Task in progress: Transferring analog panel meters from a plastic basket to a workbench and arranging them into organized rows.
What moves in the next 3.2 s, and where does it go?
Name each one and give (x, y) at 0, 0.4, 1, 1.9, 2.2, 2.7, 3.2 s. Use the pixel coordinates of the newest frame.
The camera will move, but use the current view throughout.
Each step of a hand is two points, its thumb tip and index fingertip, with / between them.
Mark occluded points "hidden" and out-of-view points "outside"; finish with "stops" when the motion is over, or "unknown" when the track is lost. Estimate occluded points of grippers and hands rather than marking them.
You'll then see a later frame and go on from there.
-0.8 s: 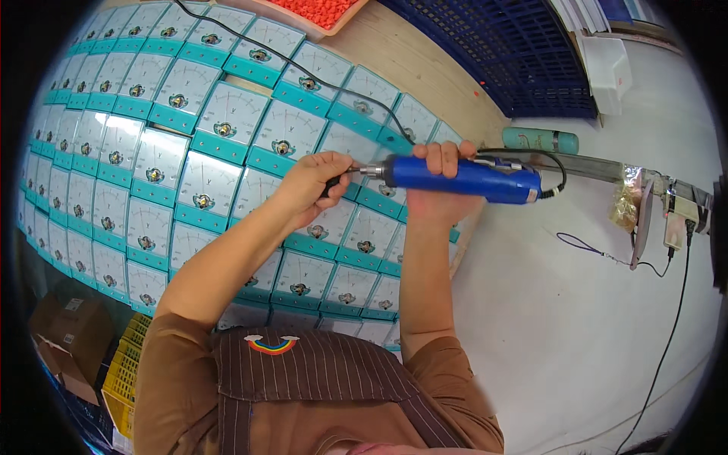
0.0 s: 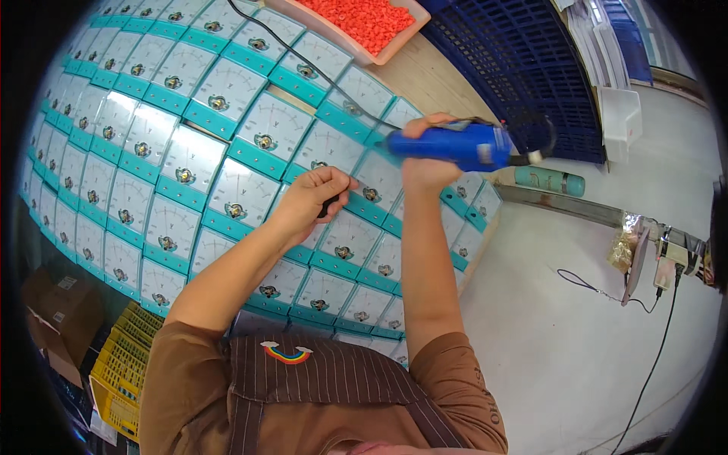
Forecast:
blue electric screwdriver: (449, 147) (452, 182) (404, 96) (405, 190) (365, 187) (409, 181) (436, 246)
small black tool: (328, 206) (320, 196) (301, 191) (266, 204) (253, 218) (263, 221) (310, 248)
left hand: (345, 175)/(351, 183) (338, 162)/(342, 172) (311, 162)/(322, 172) (275, 172)/(286, 181) (258, 186)/(273, 196) (268, 193)/(280, 206) (323, 219)/(331, 231)
right hand: (478, 140)/(438, 119) (485, 166)/(461, 145) (436, 83)/(385, 67) (448, 170)/(400, 152) (403, 179)/(349, 157) (445, 166)/(408, 153) (466, 232)/(448, 219)

